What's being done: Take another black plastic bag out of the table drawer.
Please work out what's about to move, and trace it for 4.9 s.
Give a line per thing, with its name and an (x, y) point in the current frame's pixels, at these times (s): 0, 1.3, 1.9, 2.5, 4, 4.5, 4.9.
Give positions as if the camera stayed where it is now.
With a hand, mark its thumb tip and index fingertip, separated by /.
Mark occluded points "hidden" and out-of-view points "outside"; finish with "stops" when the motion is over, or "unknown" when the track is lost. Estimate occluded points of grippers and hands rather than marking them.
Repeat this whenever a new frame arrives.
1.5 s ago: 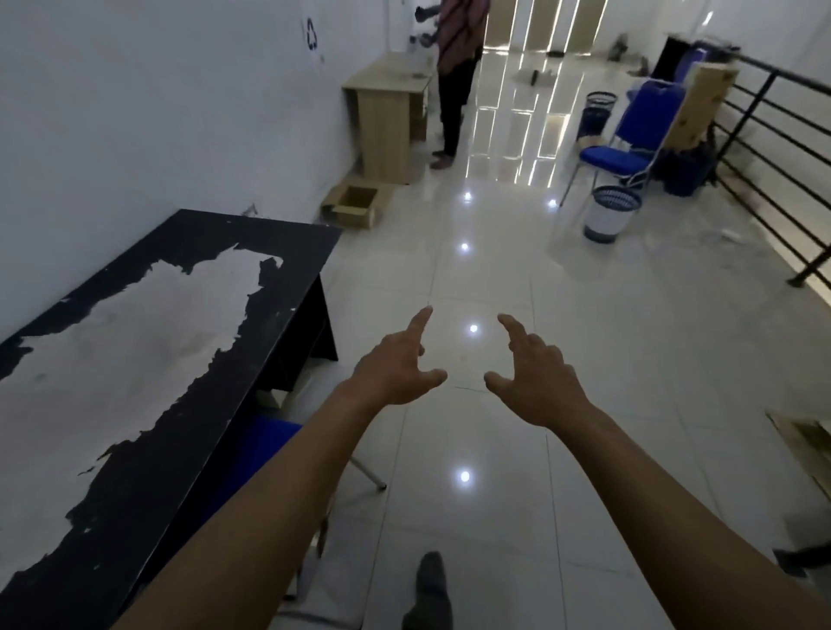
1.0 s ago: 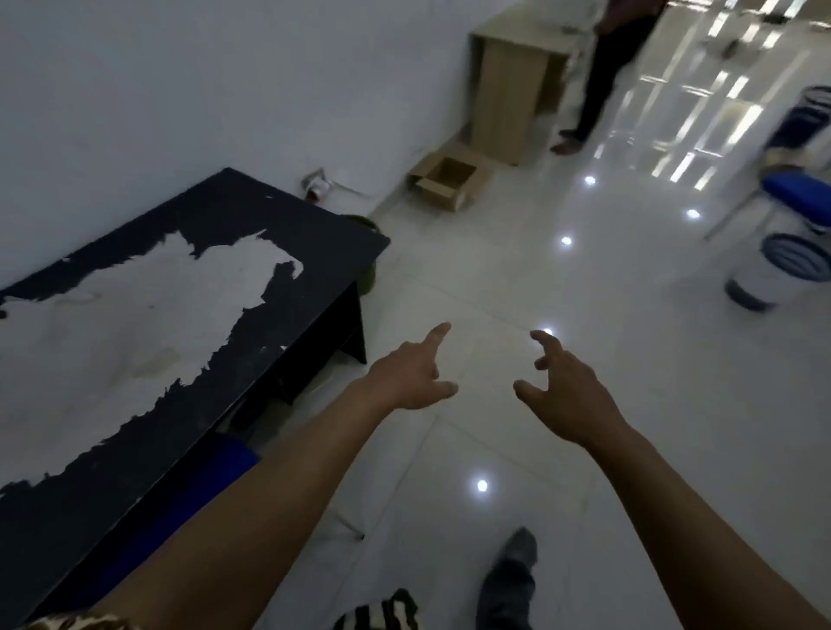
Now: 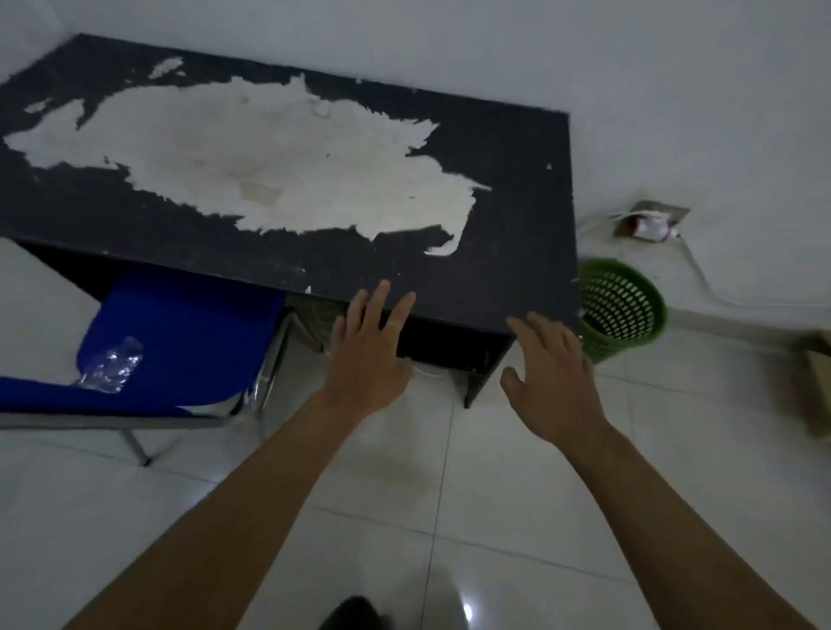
black plastic bag: hidden hidden hidden hidden (325, 392) (326, 369) (327, 301)
black table drawer with lock: hidden (428, 333) (415, 399) (414, 402) (403, 452) (403, 452) (415, 406)
left hand: (410, 356)/(407, 290) (382, 352)/(384, 302) (375, 369)/(377, 358) (394, 311)/(397, 281) (283, 364)/(294, 382) (327, 363)/(315, 305) (324, 328)/(356, 300)
right hand: (507, 368)/(515, 317) (423, 331)/(427, 334) (406, 406)/(413, 408) (448, 371)/(456, 357) (391, 382)/(379, 367) (385, 385)/(358, 356) (427, 423)/(412, 411)

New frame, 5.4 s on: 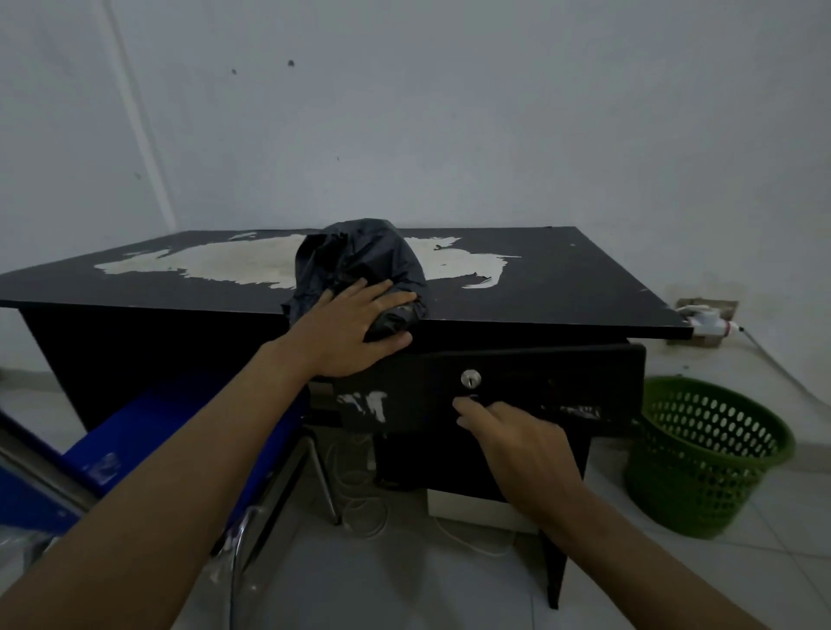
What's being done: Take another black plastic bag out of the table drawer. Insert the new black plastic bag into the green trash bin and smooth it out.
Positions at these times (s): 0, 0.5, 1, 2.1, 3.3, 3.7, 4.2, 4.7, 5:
black plastic bag: (357, 270) (356, 273) (407, 308) outside outside outside outside outside outside
black table drawer with lock: (480, 390) (479, 348) (498, 359) hidden hidden hidden hidden hidden hidden
left hand: (408, 337)/(415, 291) (397, 342)/(407, 290) (453, 386)/(467, 320) outside outside outside outside outside outside
right hand: (469, 432)/(460, 408) (472, 360)/(467, 344) (489, 399)/(502, 343) outside outside outside outside outside outside

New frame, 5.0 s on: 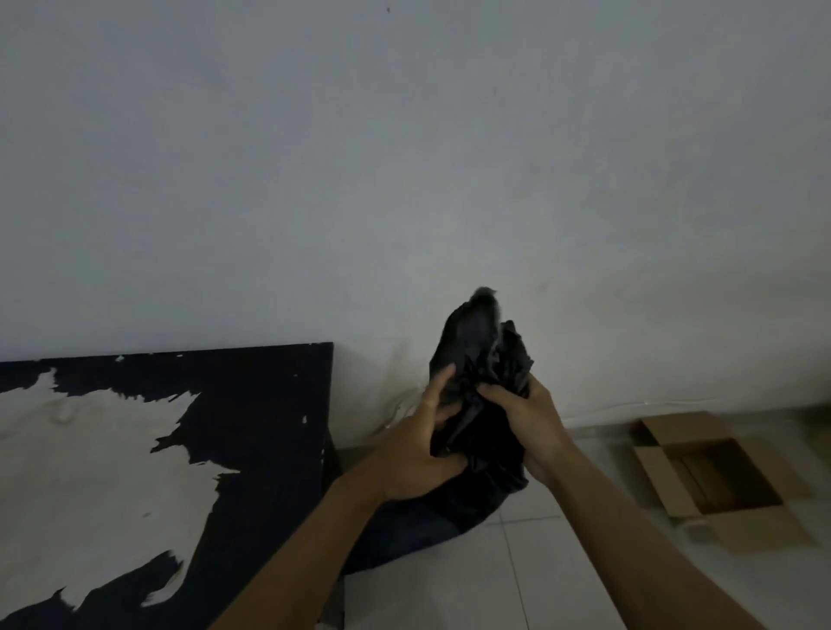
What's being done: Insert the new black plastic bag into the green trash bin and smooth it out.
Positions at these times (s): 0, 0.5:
black plastic bag: (470, 429) (535, 360)
left hand: (474, 456)/(457, 370) (495, 517)/(466, 457)
right hand: (476, 384)/(481, 367) (562, 350)/(554, 336)

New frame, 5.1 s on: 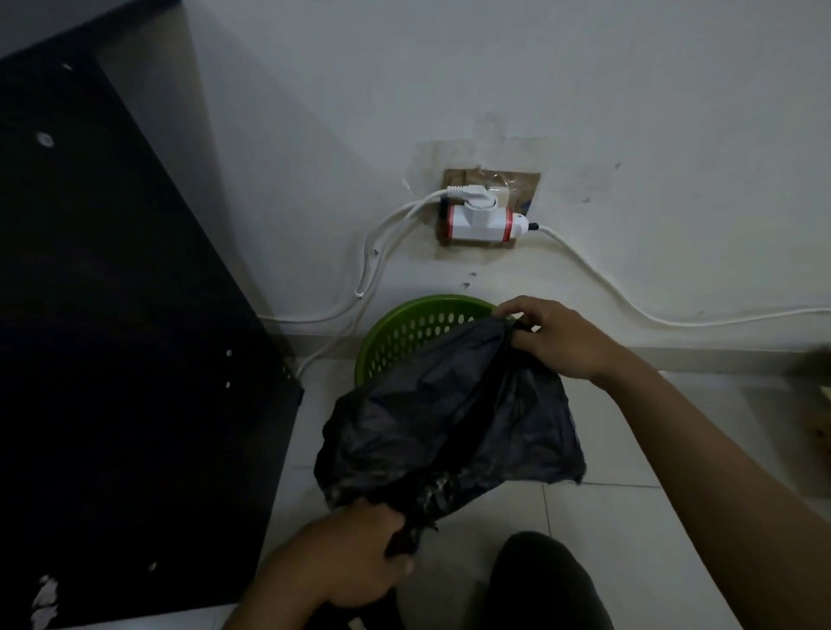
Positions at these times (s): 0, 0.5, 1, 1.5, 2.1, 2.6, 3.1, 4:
black plastic bag: (448, 422) (433, 466) (439, 461) (443, 423) (451, 410) (445, 405) (445, 419) (439, 409)
left hand: (420, 562)/(419, 529) (400, 477)/(401, 375) (399, 396)/(397, 369) (393, 355)/(387, 352) (392, 310)/(385, 324) (395, 322)/(402, 335) (381, 336)/(384, 345) (424, 376)/(415, 313)
right hand: (505, 334)/(491, 317) (486, 496)/(474, 402) (520, 418)/(539, 371) (532, 353)/(528, 351) (511, 315)/(513, 329) (500, 327)/(491, 339) (509, 337)/(503, 342) (466, 370)/(476, 310)

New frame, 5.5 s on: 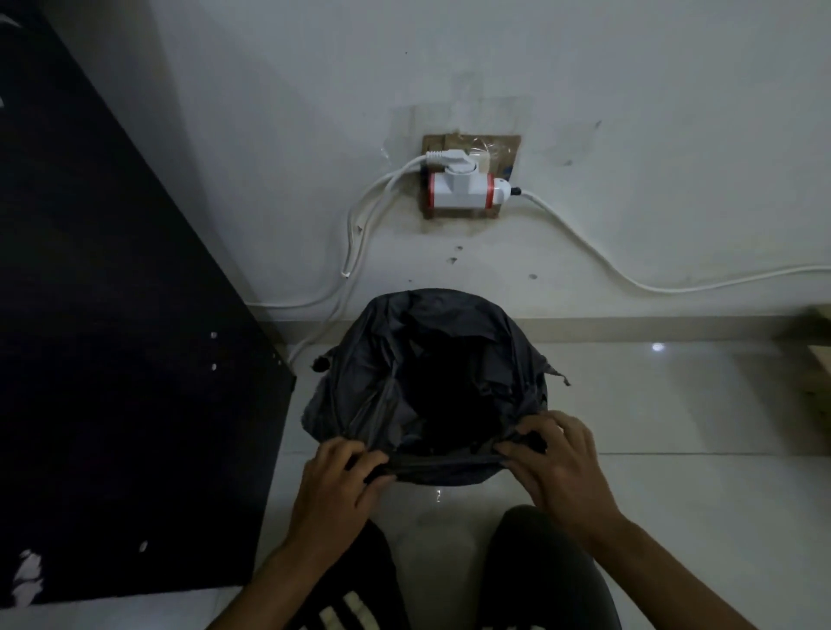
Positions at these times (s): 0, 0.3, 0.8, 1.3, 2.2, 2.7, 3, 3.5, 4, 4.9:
left hand: (389, 475)/(382, 459) (395, 490)/(382, 489) (369, 485)/(348, 479) (395, 465)/(336, 378) (337, 357)/(332, 348) (362, 345)/(339, 330) (326, 344)/(357, 358) (391, 426)/(382, 387) (379, 349)/(374, 306) (381, 418)/(397, 378)
right hand: (509, 456)/(502, 444) (495, 463)/(511, 435) (498, 449)/(513, 434) (506, 457)/(506, 451) (545, 364)/(534, 370) (484, 328)/(502, 317) (524, 322)/(502, 346) (483, 383)/(481, 370) (460, 315)/(466, 285) (474, 383)/(458, 357)

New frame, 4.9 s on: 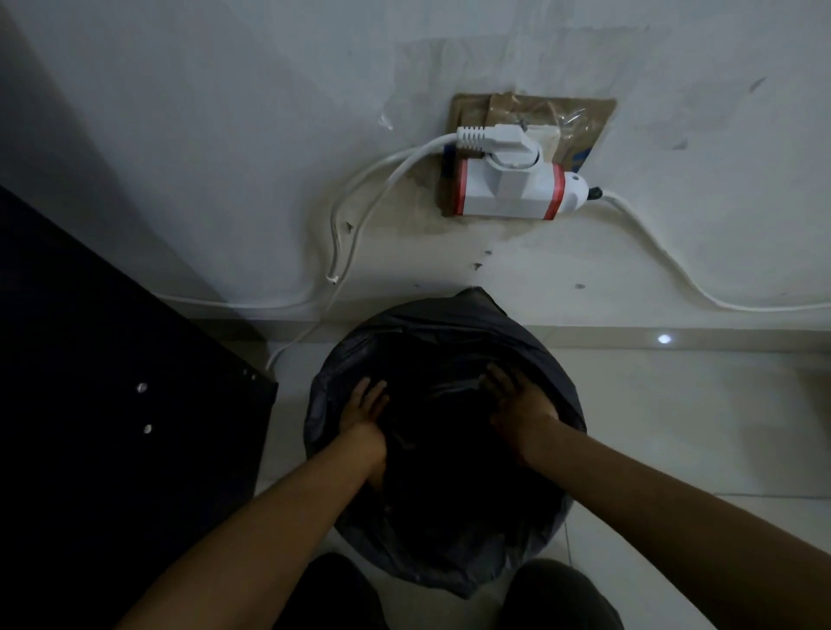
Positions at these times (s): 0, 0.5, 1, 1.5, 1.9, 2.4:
black plastic bag: (445, 439) (450, 445) (454, 471) (444, 417) (443, 405) (443, 405)
left hand: (378, 464)/(398, 407) (400, 449)/(371, 366) (448, 605)/(430, 492) (395, 549)/(400, 494) (394, 581)/(382, 567) (290, 403)/(285, 379)
right hand: (497, 432)/(477, 390) (520, 421)/(533, 350) (492, 606)/(493, 501) (536, 565)/(512, 475) (486, 585)/(480, 550) (592, 367)/(597, 347)

